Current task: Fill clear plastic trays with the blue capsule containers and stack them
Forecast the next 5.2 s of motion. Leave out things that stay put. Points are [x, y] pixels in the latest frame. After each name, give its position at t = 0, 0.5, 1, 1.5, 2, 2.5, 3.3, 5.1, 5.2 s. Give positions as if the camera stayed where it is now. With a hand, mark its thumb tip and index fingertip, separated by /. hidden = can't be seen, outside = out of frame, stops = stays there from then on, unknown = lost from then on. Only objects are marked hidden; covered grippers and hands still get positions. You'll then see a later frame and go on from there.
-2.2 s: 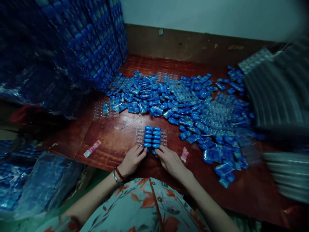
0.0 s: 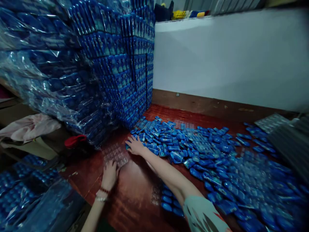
clear plastic tray: [115, 156] [116, 168] [119, 165] stops
blue capsule container: hidden hidden hidden hidden hidden [153, 144] [154, 151] hidden [163, 175]
blue capsule container: hidden hidden [176, 173] [176, 173] [175, 170] [179, 168] [195, 182] [186, 190] [184, 190]
blue capsule container: hidden hidden [163, 162] [157, 163] stops
left hand: [118, 166]/[119, 166] [118, 184]/[121, 169] [161, 164]/[162, 157] [155, 167]/[155, 158] [159, 152]/[159, 148] [158, 147]/[158, 144] [154, 153]/[155, 149] unknown
right hand: [127, 150]/[125, 142] [145, 154]/[142, 148] [184, 163]/[180, 154] [182, 176]/[176, 171] [179, 174]/[176, 169] [180, 174]/[180, 169] [195, 186]/[193, 182] [190, 188]/[181, 183] [189, 178]/[184, 174]

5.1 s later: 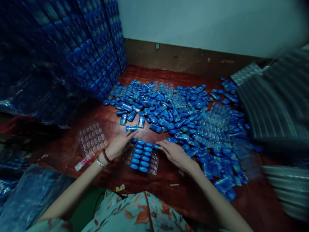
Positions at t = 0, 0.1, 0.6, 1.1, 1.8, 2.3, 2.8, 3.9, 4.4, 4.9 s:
blue capsule container: [132, 128] [132, 128] [127, 131] [128, 145] [127, 148] [129, 145] stops
blue capsule container: [155, 129] [155, 129] [150, 132] [165, 153] [154, 153] stops
blue capsule container: [124, 119] [124, 119] [124, 119] [124, 119] [124, 119] [124, 119] hidden [126, 152] [128, 149] [128, 148]
blue capsule container: [141, 122] [141, 122] [141, 122] [141, 122] [141, 122] [141, 122] [143, 127] [152, 158] [151, 156] [151, 156]
right hand: [162, 144]/[155, 141] [162, 136]/[159, 134] [152, 132]/[152, 130] [171, 154]/[174, 148] [156, 155]/[153, 155] [157, 141]/[153, 135] [142, 130]/[142, 122] [157, 159]/[151, 158] [157, 159]/[150, 156] [150, 131]/[153, 127]

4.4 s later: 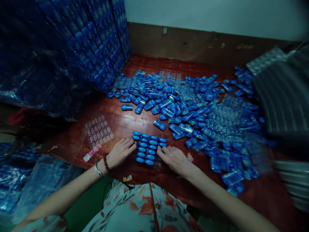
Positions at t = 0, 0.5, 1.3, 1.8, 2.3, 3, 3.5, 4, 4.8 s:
blue capsule container: [161, 150] [164, 142] stops
blue capsule container: [127, 108] [125, 108] [124, 147] [135, 148] stops
blue capsule container: [160, 125] [157, 124] [165, 157] [160, 157] [164, 148] stops
blue capsule container: hidden hidden [126, 108] [126, 108] [126, 108] [120, 137] [129, 152] [135, 150] [135, 146]
blue capsule container: hidden hidden hidden hidden hidden [183, 157] [165, 158] [165, 157] [163, 154]
left hand: [133, 149]/[136, 148] [138, 109]/[136, 109] [119, 150]/[121, 146] [134, 155]/[136, 156] [131, 133]/[131, 133] [120, 139]/[120, 135] [128, 155]/[131, 149] [135, 157]/[140, 155] [136, 151]/[140, 149]
right hand: [164, 153]/[157, 149] [157, 125]/[160, 121] [168, 162]/[164, 154] [162, 161]/[156, 157] [171, 147]/[167, 142] [183, 155]/[182, 149] [171, 162]/[162, 156] [168, 159]/[160, 153] [168, 157]/[160, 152]

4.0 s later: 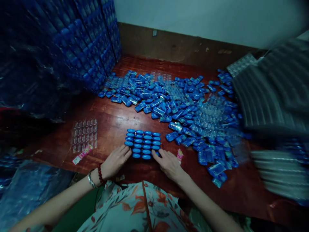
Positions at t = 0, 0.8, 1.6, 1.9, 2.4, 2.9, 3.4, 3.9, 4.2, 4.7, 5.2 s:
blue capsule container: hidden hidden hidden hidden hidden hidden [123, 101] [116, 122] [105, 153] [124, 154] [124, 151]
blue capsule container: hidden hidden hidden hidden hidden hidden [146, 107] [156, 115] [167, 153] [156, 155] [156, 154]
left hand: [127, 156]/[132, 154] [128, 149]/[132, 148] [118, 144]/[123, 138] [119, 143]/[128, 137] [120, 145]/[128, 141] [122, 148]/[133, 142] [127, 105]/[127, 100] [118, 122]/[116, 116] [107, 154]/[104, 146] [119, 159]/[126, 150] [122, 156]/[131, 150]
right hand: [160, 155]/[152, 151] [159, 153]/[152, 149] [160, 153]/[153, 144] [161, 153]/[153, 144] [162, 152]/[153, 143] [162, 153]/[152, 143] [149, 113]/[142, 108] [157, 117]/[156, 111] [171, 154]/[170, 146] [163, 160]/[153, 155] [162, 158]/[155, 157]

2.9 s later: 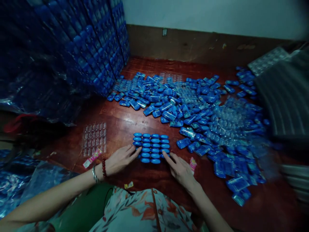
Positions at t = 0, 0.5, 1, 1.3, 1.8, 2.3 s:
blue capsule container: hidden [132, 105] [125, 126] [114, 159] [134, 162] [134, 158]
blue capsule container: hidden [156, 111] [167, 120] [180, 163] [167, 164] [167, 164]
left hand: [131, 155]/[143, 148] [137, 109]/[136, 103] [127, 126]/[125, 120] [116, 160]/[114, 151] [128, 166]/[135, 158] [131, 164]/[141, 157]
right hand: [173, 161]/[162, 151] [159, 118]/[151, 112] [169, 124]/[168, 116] [185, 165]/[182, 155] [175, 170]/[164, 164] [174, 169]/[166, 166]

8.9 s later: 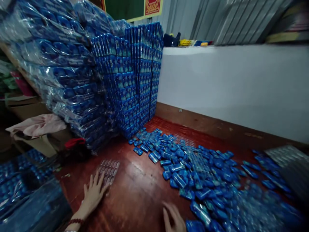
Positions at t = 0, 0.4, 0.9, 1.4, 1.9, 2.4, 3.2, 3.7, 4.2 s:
clear plastic tray: [107, 175] [138, 181] [152, 211] stops
blue capsule container: hidden hidden hidden hidden [151, 173] [151, 172] [148, 172] [149, 188] [151, 187]
blue capsule container: hidden hidden hidden hidden [160, 156] [159, 163] [164, 172] [167, 199] [161, 192]
left hand: [105, 183]/[107, 172] [135, 194]/[136, 179] [142, 226]/[154, 204] [141, 161]/[143, 152] [143, 165]/[146, 158] [151, 176]/[150, 165] [145, 172]/[148, 169] [147, 189]/[150, 185] [148, 188]/[153, 190]

